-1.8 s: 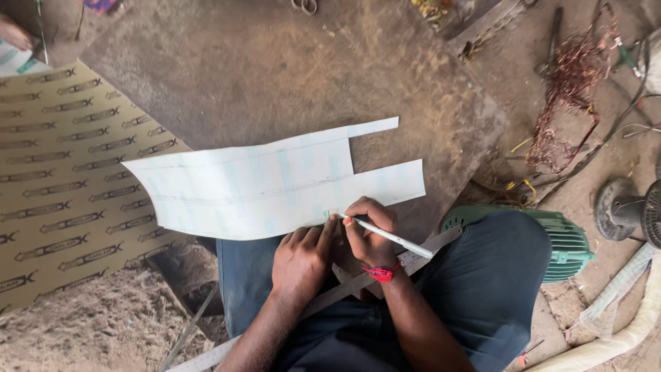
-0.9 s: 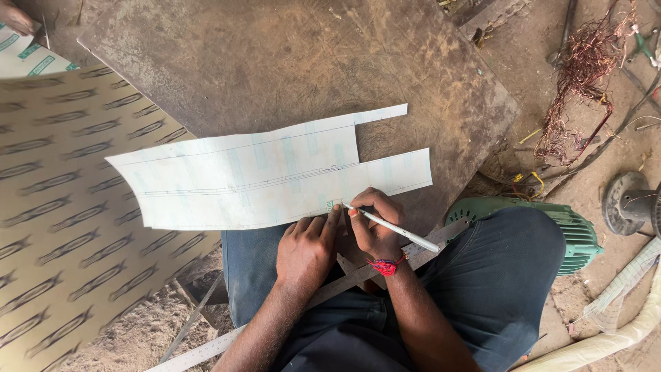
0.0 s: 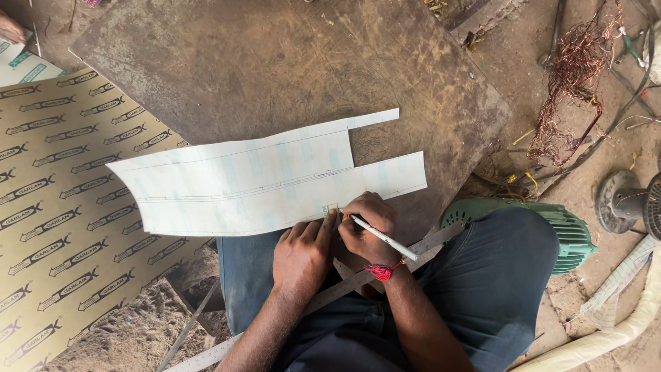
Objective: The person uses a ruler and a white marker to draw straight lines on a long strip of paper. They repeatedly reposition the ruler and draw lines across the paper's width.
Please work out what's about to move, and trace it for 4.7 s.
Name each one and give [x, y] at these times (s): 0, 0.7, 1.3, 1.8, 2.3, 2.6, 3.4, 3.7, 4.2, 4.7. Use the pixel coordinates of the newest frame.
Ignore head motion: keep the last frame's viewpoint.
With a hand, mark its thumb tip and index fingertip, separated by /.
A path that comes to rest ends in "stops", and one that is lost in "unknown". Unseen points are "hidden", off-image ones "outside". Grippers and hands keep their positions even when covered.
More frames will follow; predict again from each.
long notched white paper strip: [273, 183] [273, 183] [273, 183] [273, 183] [273, 183] [273, 183] [273, 183] [273, 183] [226, 169] [213, 134]
white marker pen: [382, 237] [444, 212] [409, 180] [412, 143] [347, 240] [348, 263] [328, 259] [321, 258] [327, 221] [294, 238]
long steel ruler: [320, 300] [320, 300] [320, 300] [320, 300] [320, 300] [320, 300] [320, 300] [320, 300] [320, 300] [261, 224]
small white paper piece with green print: [333, 215] [359, 210] [344, 191] [346, 168] [307, 223] [297, 241] [233, 162] [207, 131] [185, 32] [185, 32]
left hand: [325, 239]/[332, 206] [375, 221]/[369, 197] [354, 191]/[348, 166] [352, 165]/[346, 139] [298, 244]/[297, 213] [286, 268]/[283, 239] [298, 92]/[289, 82] [188, 127]/[181, 126] [228, 146]/[200, 92] [220, 99]/[196, 66]
right hand: [351, 213]/[350, 211] [401, 190]/[403, 188] [371, 159]/[372, 156] [369, 130]/[370, 125] [313, 218]/[310, 215] [313, 239]/[311, 237] [350, 166]/[347, 163] [300, 226]/[298, 219] [298, 191]/[294, 177] [279, 223]/[272, 214]

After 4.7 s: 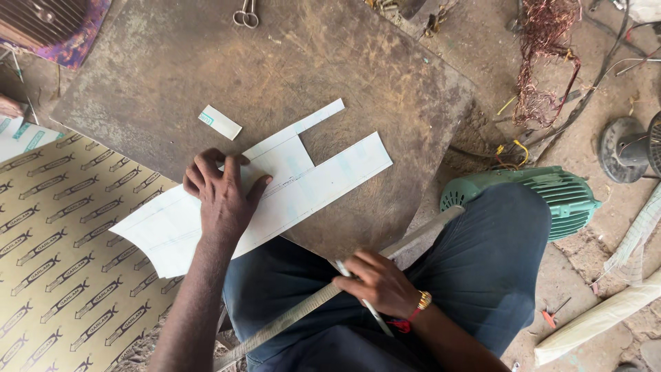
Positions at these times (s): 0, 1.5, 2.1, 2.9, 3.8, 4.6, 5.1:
long notched white paper strip: [251, 196] [238, 196] [248, 232] stops
white marker pen: [364, 300] [358, 226] [374, 224] [339, 322] [361, 325] [353, 342] [360, 346]
long steel ruler: [328, 292] [309, 188] [310, 187] [281, 234] [281, 232] [272, 240] [277, 241]
left hand: [267, 184]/[241, 159] [303, 159]/[272, 115] [317, 152]/[286, 110] [268, 221]/[235, 179] [290, 229]/[255, 185] [281, 243]/[247, 200] [289, 246]/[255, 204]
right hand: [345, 287]/[337, 280] [345, 211]/[354, 193] [360, 203]/[370, 194] [336, 293]/[341, 291] [347, 304]/[356, 290] [340, 320]/[349, 306] [347, 324]/[356, 310]

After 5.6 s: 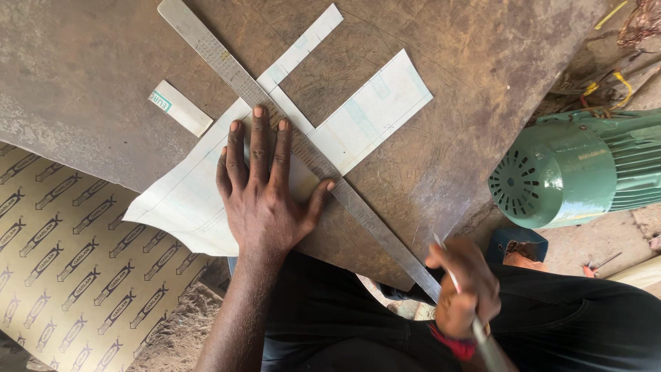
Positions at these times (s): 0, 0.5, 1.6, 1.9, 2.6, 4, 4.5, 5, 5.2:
white marker pen: [464, 295] [422, 211] [415, 167] [408, 166] [412, 146] [389, 85] [370, 214] [418, 166] [424, 159]
long steel ruler: [315, 160] [319, 143] [309, 105] [300, 96] [303, 81] [289, 70] [249, 76] [285, 30] [288, 20]
left hand: [332, 183]/[283, 124] [347, 178]/[297, 114] [337, 144]/[286, 74] [334, 138]/[280, 68] [333, 122]/[277, 49] [312, 106]/[249, 20] [274, 121]/[204, 35] [320, 74]/outside [327, 65]/outside
right hand: [468, 299]/[442, 252] [385, 187]/[381, 174] [373, 149]/[369, 135] [367, 145]/[363, 134] [369, 127]/[363, 114] [323, 67]/[321, 70] [322, 200]/[339, 163] [370, 148]/[383, 116] [376, 139]/[389, 106]

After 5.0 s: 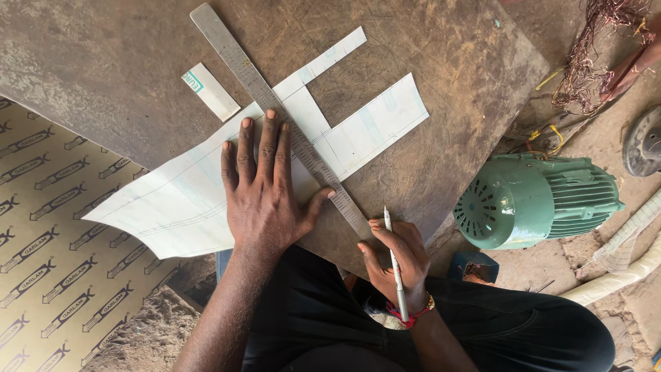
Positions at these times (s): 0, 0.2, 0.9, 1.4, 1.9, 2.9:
long notched white paper strip: [258, 166] [258, 166] [258, 166] [258, 166] [258, 166] [139, 161]
white marker pen: [396, 265] [400, 260] [390, 285] [394, 307] [389, 321] [358, 289]
long steel ruler: [310, 158] [313, 152] [300, 172] [288, 171] [275, 169] [248, 136]
left hand: [332, 191]/[281, 127] [338, 187]/[285, 122] [327, 204]/[283, 147] [312, 205]/[273, 145] [305, 207]/[267, 150] [207, 166]/[132, 112]
right hand: [361, 243]/[374, 226] [366, 237]/[379, 220] [358, 258]/[378, 243] [364, 281]/[385, 268] [359, 293]/[379, 283] [346, 255]/[351, 247]

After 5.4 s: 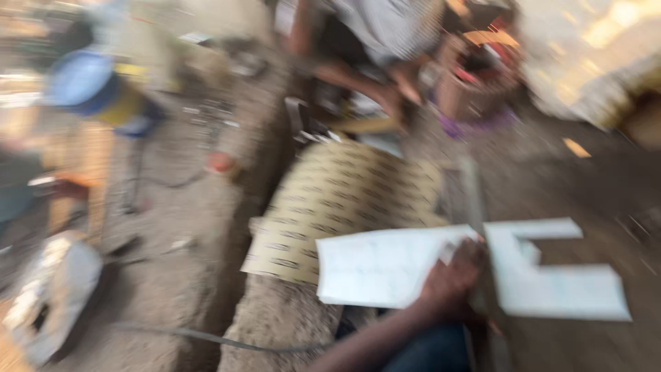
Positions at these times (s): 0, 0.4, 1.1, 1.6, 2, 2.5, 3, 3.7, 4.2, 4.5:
white marker pen: hidden outside outside outside outside outside outside [574, 350] [558, 318] [551, 306]
long steel ruler: [485, 274] [494, 299] [490, 273] [491, 282] [496, 284] [504, 292] [505, 288] [501, 273] [490, 249] [486, 241]
left hand: [490, 327]/[482, 247] [503, 342]/[493, 249] [496, 331]/[488, 240] [502, 344]/[489, 253] [506, 346]/[495, 256] [517, 358]/[504, 263] [510, 346]/[498, 256] [507, 331]/[495, 243] [499, 307]/[487, 226] [493, 297]/[483, 218]

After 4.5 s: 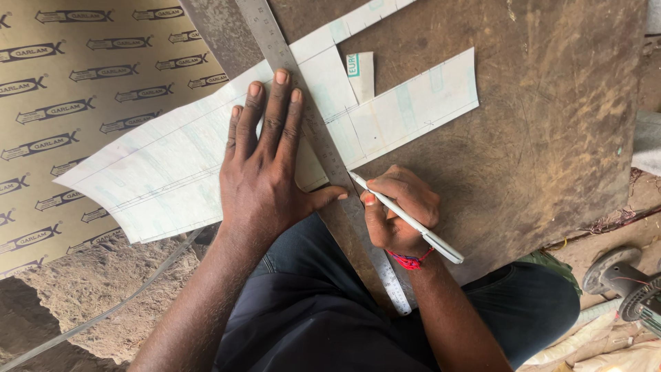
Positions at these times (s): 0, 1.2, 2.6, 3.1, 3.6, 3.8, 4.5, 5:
long notched white paper strip: [263, 142] [263, 142] [263, 142] [290, 194] outside stops
white marker pen: [406, 217] [417, 161] [413, 220] [407, 219] [421, 191] [425, 179] [438, 167] [433, 172]
long steel ruler: [315, 132] [346, 150] [337, 176] [333, 181] [338, 186] [335, 181] [342, 169] [336, 163]
left hand: [344, 205]/[298, 97] [357, 202]/[315, 90] [352, 220]/[312, 122] [344, 218]/[302, 126] [348, 217]/[308, 123] [346, 213]/[306, 117] [347, 197]/[309, 99] [343, 195]/[303, 94]
right hand: [369, 189]/[370, 183] [377, 151]/[374, 145] [382, 204]/[396, 188] [373, 199]/[398, 180] [381, 182]/[429, 155] [389, 169]/[439, 139] [386, 160]/[462, 124] [357, 191]/[452, 124]

